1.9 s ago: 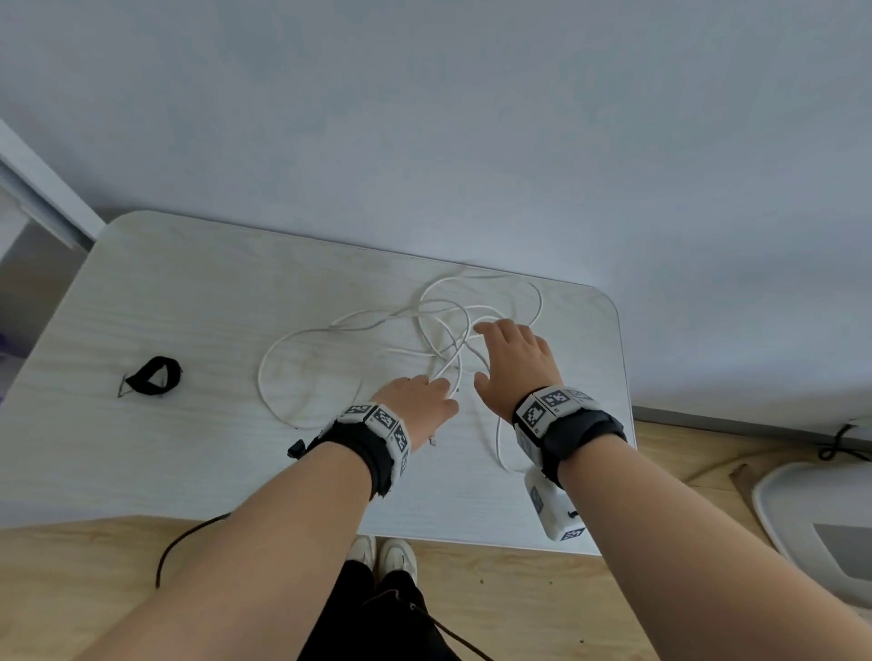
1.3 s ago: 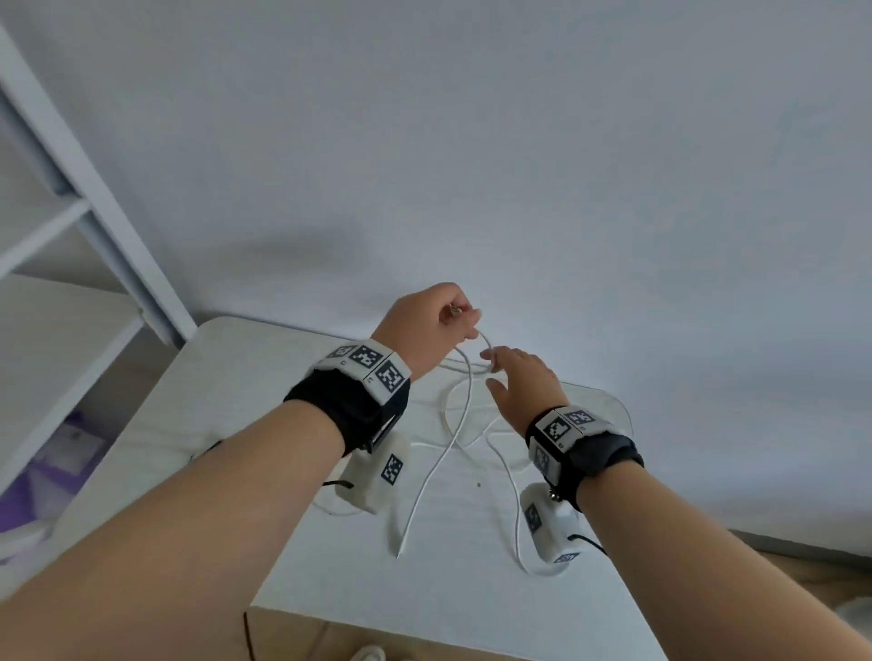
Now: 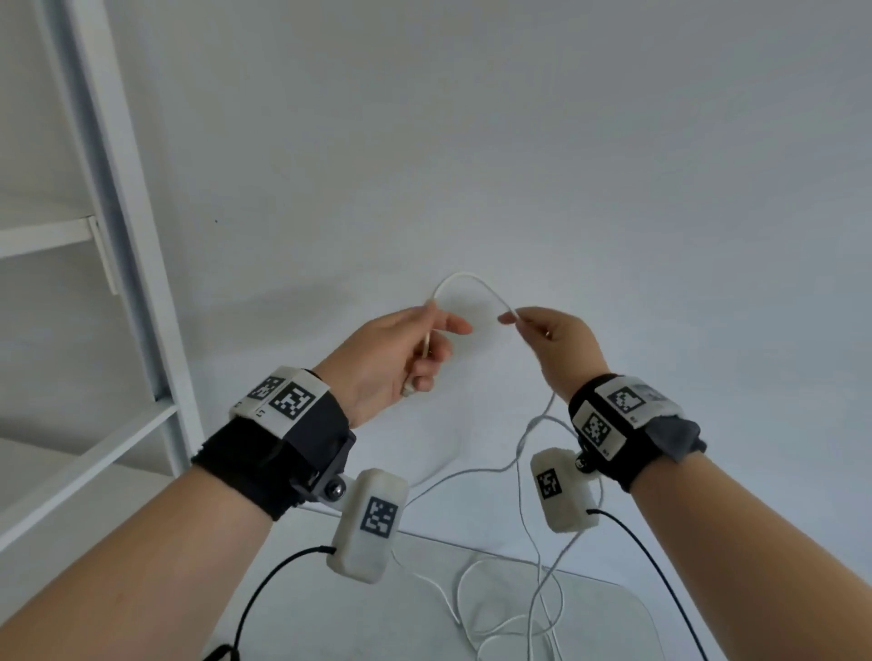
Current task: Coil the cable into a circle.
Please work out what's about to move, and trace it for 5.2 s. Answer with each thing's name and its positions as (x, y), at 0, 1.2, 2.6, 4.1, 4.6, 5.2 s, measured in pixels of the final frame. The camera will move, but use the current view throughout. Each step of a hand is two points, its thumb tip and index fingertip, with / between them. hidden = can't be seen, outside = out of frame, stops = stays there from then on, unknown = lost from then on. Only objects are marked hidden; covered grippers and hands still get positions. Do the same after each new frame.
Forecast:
white cable: (518, 463) (516, 456) (477, 451) (421, 432) (428, 426) (448, 387)
left hand: (437, 306)/(468, 332) (300, 192)/(330, 189) (424, 370)/(448, 398) (429, 366)/(438, 390) (405, 322)/(421, 340) (393, 320)/(407, 336)
right hand: (521, 320)/(501, 319) (547, 488)/(535, 500) (474, 345)/(461, 359) (419, 448)/(405, 458) (444, 460)/(424, 465) (504, 415)/(488, 425)

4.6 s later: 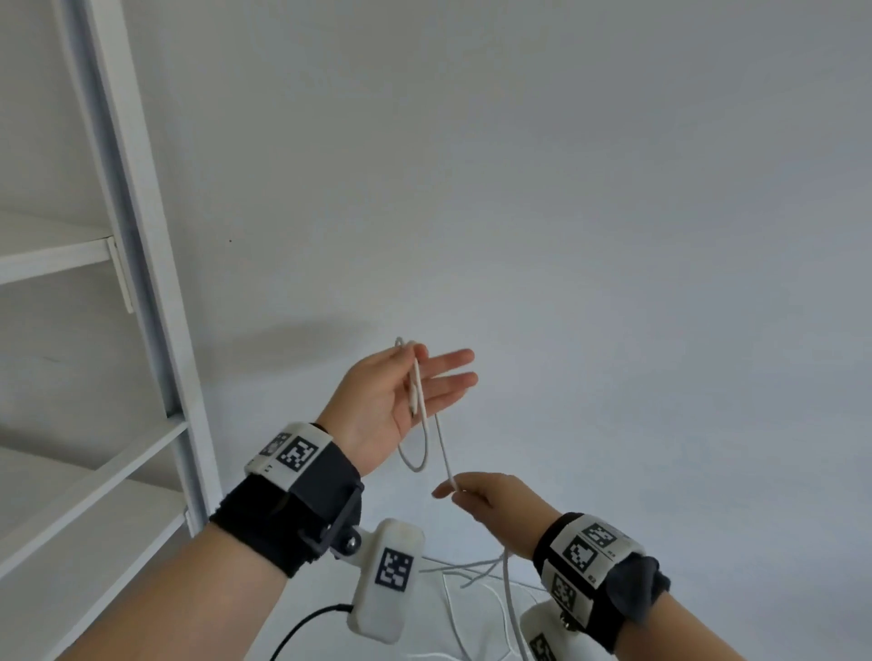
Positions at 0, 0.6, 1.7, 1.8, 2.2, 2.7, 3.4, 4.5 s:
white cable: (439, 450) (460, 410) (457, 438) (441, 424) (418, 396) (413, 409) (418, 460) (427, 439)
left hand: (416, 345)/(433, 364) (404, 342)/(418, 359) (409, 361)/(418, 378) (385, 345)/(395, 357) (356, 314)/(362, 324) (386, 334)/(399, 354) (431, 397)/(433, 431) (394, 370)/(396, 402)
right hand: (455, 486)/(435, 491) (518, 440)/(501, 450) (485, 420)/(499, 445) (494, 435)/(509, 458) (532, 477)/(530, 490) (479, 467)/(473, 490) (439, 451)/(440, 464) (492, 449)/(490, 460)

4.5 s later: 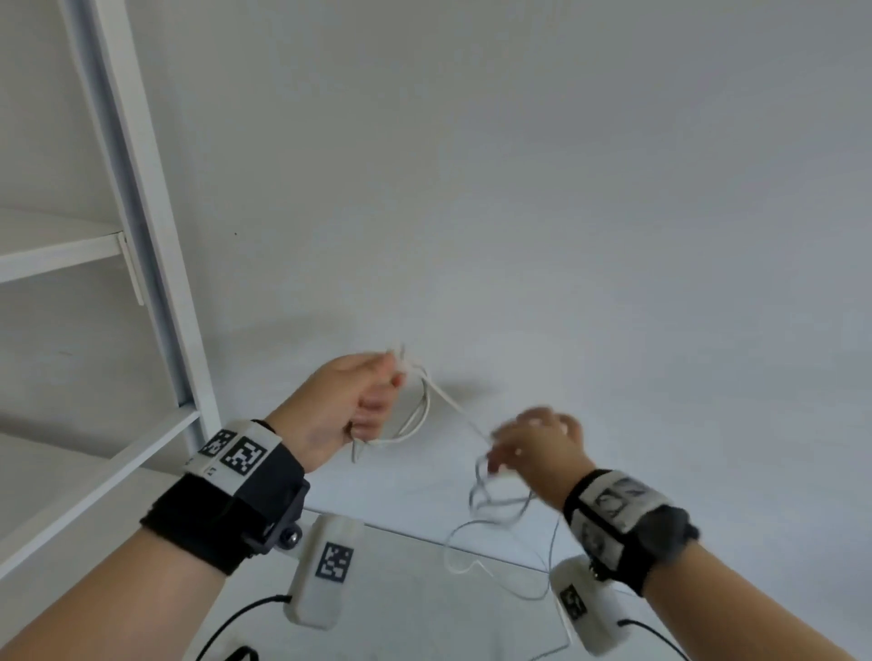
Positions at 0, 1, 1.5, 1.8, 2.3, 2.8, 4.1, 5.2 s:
white cable: (429, 423) (398, 368) (414, 397) (408, 418) (434, 454) (446, 429) (386, 353) (408, 430)
left hand: (395, 356)/(398, 386) (352, 301)/(369, 320) (402, 339)/(421, 361) (412, 361)/(429, 386) (451, 417)/(457, 445) (419, 403)/(425, 436) (343, 292)/(358, 315) (422, 395)/(431, 422)
right hand: (493, 433)/(492, 444) (500, 449)/(488, 461) (477, 425)/(482, 466) (444, 495)/(474, 545) (447, 453)/(458, 476) (490, 459)/(489, 454) (530, 523)/(536, 541) (514, 478)/(463, 477)

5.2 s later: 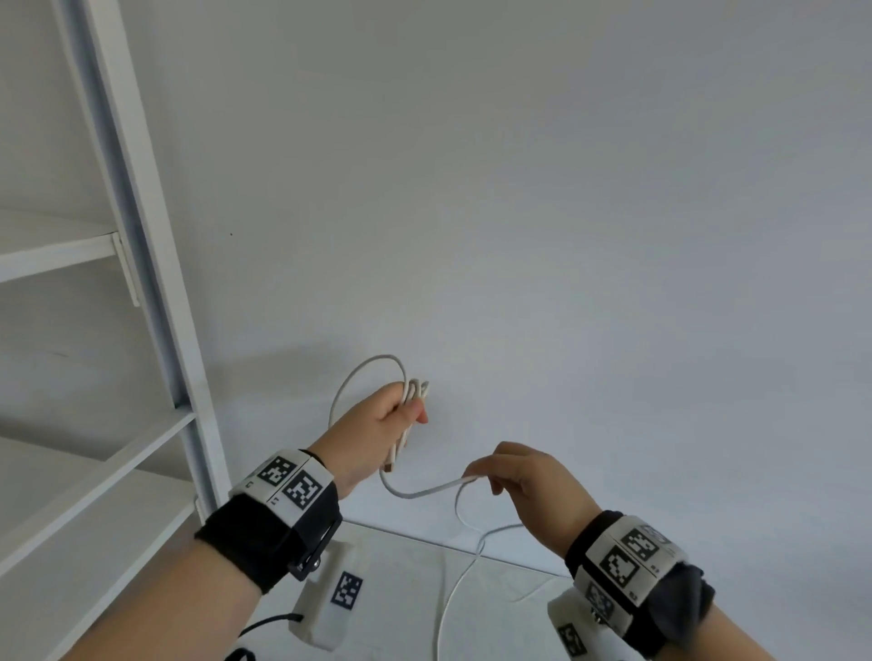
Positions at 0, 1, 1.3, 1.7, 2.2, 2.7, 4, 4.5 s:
white cable: (403, 429) (412, 418) (368, 383) (412, 408) (404, 385) (385, 396) (432, 426) (328, 333)
left hand: (417, 394)/(426, 421) (389, 361)/(398, 392) (326, 325)/(340, 348) (385, 349)/(393, 375) (361, 327)/(373, 347) (371, 348)/(386, 372) (404, 375)/(420, 384) (284, 292)/(294, 287)
right hand: (509, 476)/(459, 475) (503, 480)/(516, 490) (574, 514)/(608, 542) (521, 482)/(511, 464) (435, 528)/(434, 502) (431, 510)/(426, 510) (477, 410)/(474, 433) (530, 515)/(533, 560)

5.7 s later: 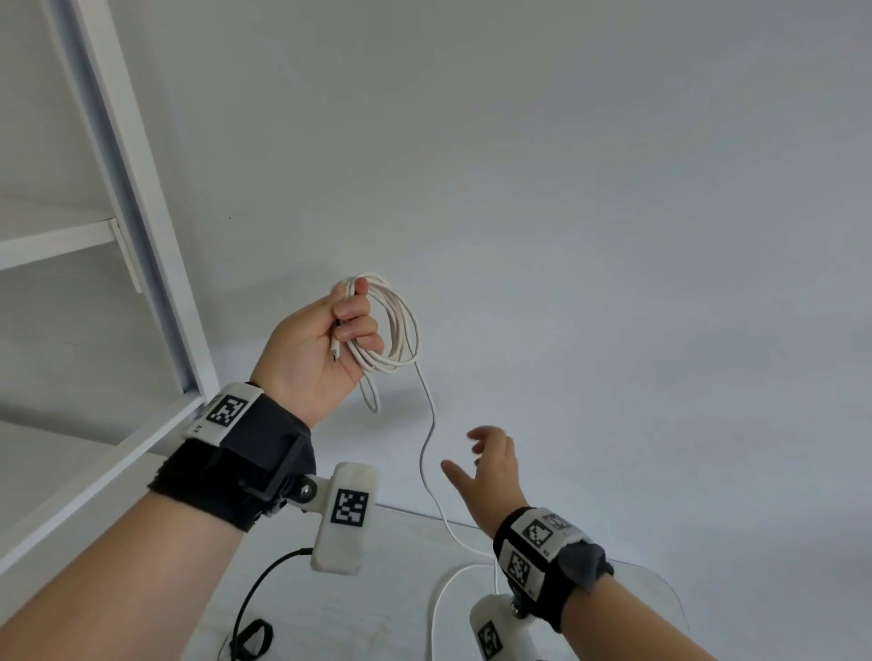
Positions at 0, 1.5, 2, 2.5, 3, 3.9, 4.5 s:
white cable: (384, 330) (397, 423) (427, 470) (445, 512) (439, 479) (385, 400) (442, 467)
left hand: (348, 285)/(363, 285) (407, 395)/(422, 415) (434, 452)/(449, 481) (441, 462)/(455, 494) (403, 412)/(421, 443) (387, 360)/(405, 378) (461, 450)/(470, 470)
right hand: (445, 460)/(465, 431) (432, 513)/(414, 528) (476, 437)/(463, 456) (463, 433)/(479, 431) (499, 472)/(506, 507) (476, 540)/(475, 552) (475, 485)/(477, 500)

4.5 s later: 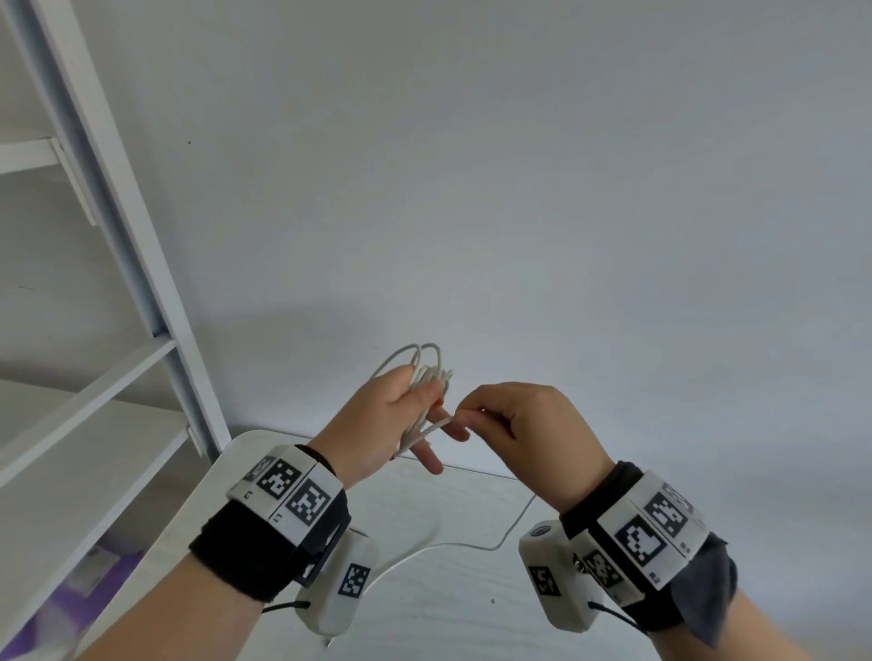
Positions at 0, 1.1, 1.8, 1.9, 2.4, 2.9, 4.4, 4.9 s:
white cable: (422, 395) (395, 390) (352, 372) (354, 377) (404, 424) (434, 455) (391, 401) (434, 452)
left hand: (441, 378)/(450, 399) (344, 342)/(365, 359) (351, 343)/(369, 359) (365, 353)/(383, 363) (429, 418)/(429, 434) (441, 442)/(453, 457) (418, 387)/(427, 369) (465, 450)/(475, 432)
right hand: (454, 410)/(456, 426) (505, 432)/(510, 465) (479, 468)/(474, 482) (468, 472)/(460, 485) (444, 449)/(441, 463) (447, 441)/(476, 426) (456, 506)/(443, 516) (461, 468)/(451, 478)

